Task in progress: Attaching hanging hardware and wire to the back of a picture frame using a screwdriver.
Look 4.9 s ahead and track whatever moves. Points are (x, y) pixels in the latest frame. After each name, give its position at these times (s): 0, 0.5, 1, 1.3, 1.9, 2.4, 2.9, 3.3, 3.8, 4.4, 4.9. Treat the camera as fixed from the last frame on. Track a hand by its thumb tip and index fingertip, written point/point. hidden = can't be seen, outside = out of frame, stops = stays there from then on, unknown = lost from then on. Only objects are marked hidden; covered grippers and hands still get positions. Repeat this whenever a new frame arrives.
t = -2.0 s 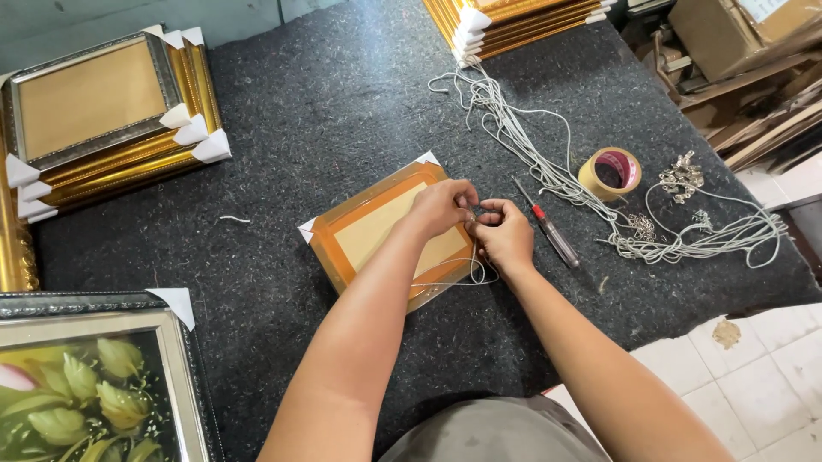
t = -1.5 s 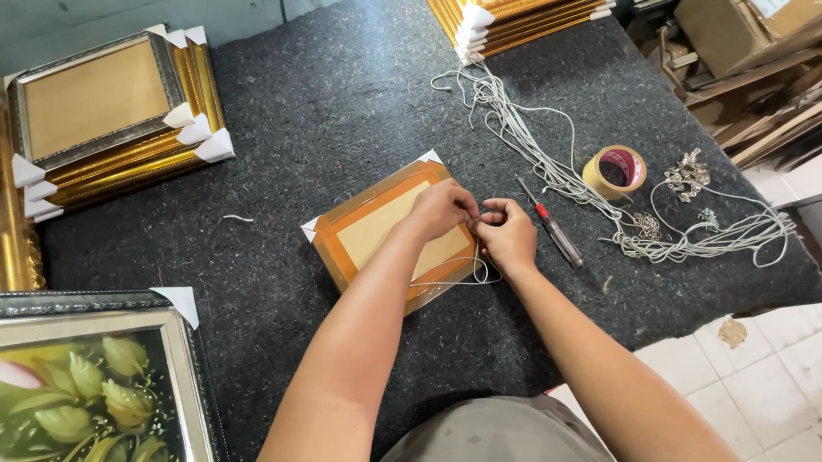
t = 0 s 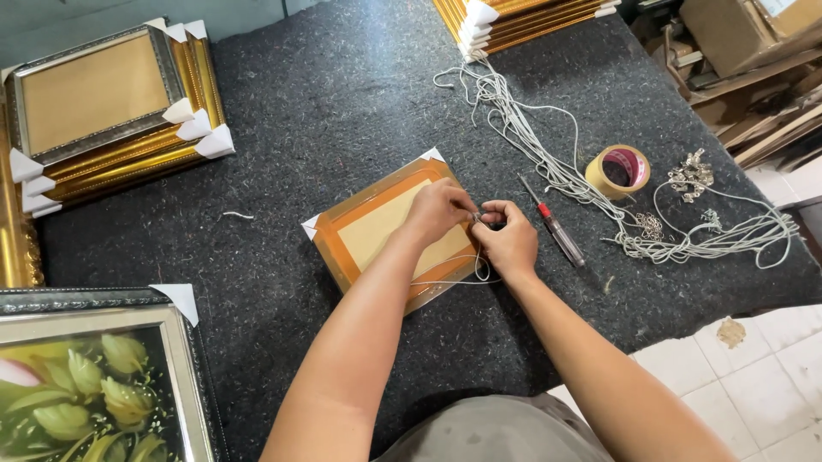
short white hanging cord: (480, 268) (479, 263) (453, 271) (449, 265) (453, 246) (448, 257) (454, 254) (450, 245) stops
left hand: (469, 217)/(473, 210) (471, 210)/(477, 203) (459, 290)/(423, 243) (455, 292)/(424, 241) (447, 277)/(427, 244) (446, 282)/(436, 262) (463, 234)/(452, 258) (449, 254)/(445, 254) (445, 251)/(443, 252) (444, 251)/(435, 243) (445, 253)/(444, 245)
right hand: (477, 224)/(485, 209) (480, 217)/(477, 210) (481, 207)/(479, 202) (481, 216)/(480, 213) (528, 200)/(533, 202) (464, 261)/(464, 259) (450, 286)/(446, 277) (456, 280)/(453, 272) (446, 253)/(446, 249) (455, 250)/(461, 232) (456, 255)/(461, 231)

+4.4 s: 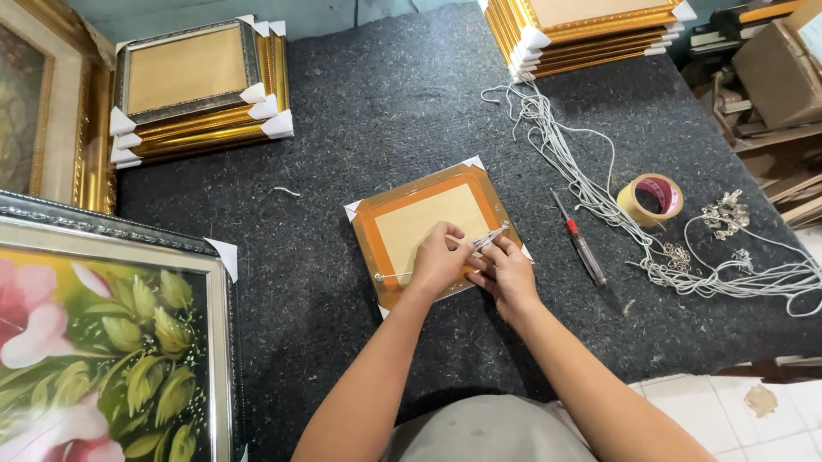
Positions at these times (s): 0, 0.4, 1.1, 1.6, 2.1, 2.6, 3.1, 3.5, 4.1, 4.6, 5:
left hand: (471, 248)/(463, 240) (471, 251)/(471, 242) (481, 249)/(479, 246) (482, 248)/(480, 246) (487, 252)/(485, 250) (470, 257)/(478, 243) (475, 248)/(469, 241) (482, 252)/(467, 235) (482, 244)/(470, 232) (484, 250)/(482, 237) (484, 249)/(478, 233)
right hand: (481, 248)/(489, 234) (481, 254)/(488, 234) (485, 254)/(493, 233) (484, 248)/(483, 246) (536, 222)/(530, 221) (486, 234)/(489, 236) (484, 248)/(478, 243) (490, 254)/(479, 243) (500, 263)/(503, 226) (489, 255)/(492, 221) (519, 244)/(522, 225)

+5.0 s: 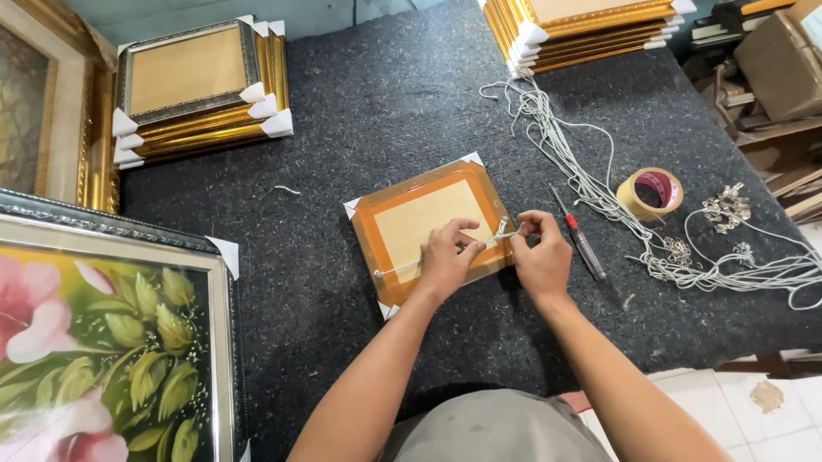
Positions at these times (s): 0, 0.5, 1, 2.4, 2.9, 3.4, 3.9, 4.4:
small silver-edged picture frame with orange-taped back: (437, 232) (437, 232) (438, 233) (477, 221) (425, 213) (434, 235) (379, 174) (236, 60)
short white hanging cord: (479, 244) (480, 247) (470, 253) (508, 225) hidden hidden hidden hidden
left hand: (483, 243)/(477, 227) (487, 248)/(480, 231) (471, 279)/(462, 253) (476, 273)/(467, 255) (355, 263)/(365, 248) (367, 267)/(382, 257) (305, 240)/(297, 235) (328, 241)/(312, 221)
right hand: (518, 237)/(521, 218) (497, 250)/(504, 233) (528, 245)/(527, 230) (605, 224)/(560, 210) (527, 249)/(513, 232) (521, 247)/(506, 236) (451, 177)/(448, 182) (248, 104)/(251, 101)

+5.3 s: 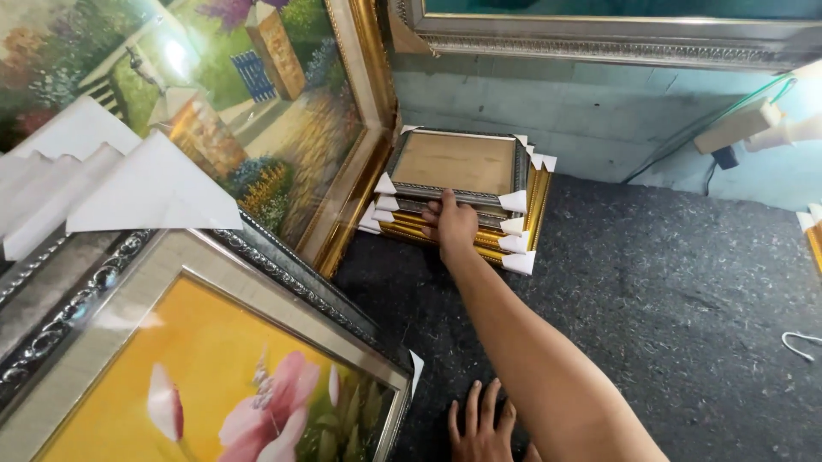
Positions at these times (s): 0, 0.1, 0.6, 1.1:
left hand: (538, 434)/(515, 396) (537, 441)/(516, 398) (545, 447)/(527, 403) (553, 461)/(532, 417)
right hand: (449, 190)/(434, 202) (453, 193)/(438, 204) (517, 254)/(514, 252) (725, 456)/(728, 415)

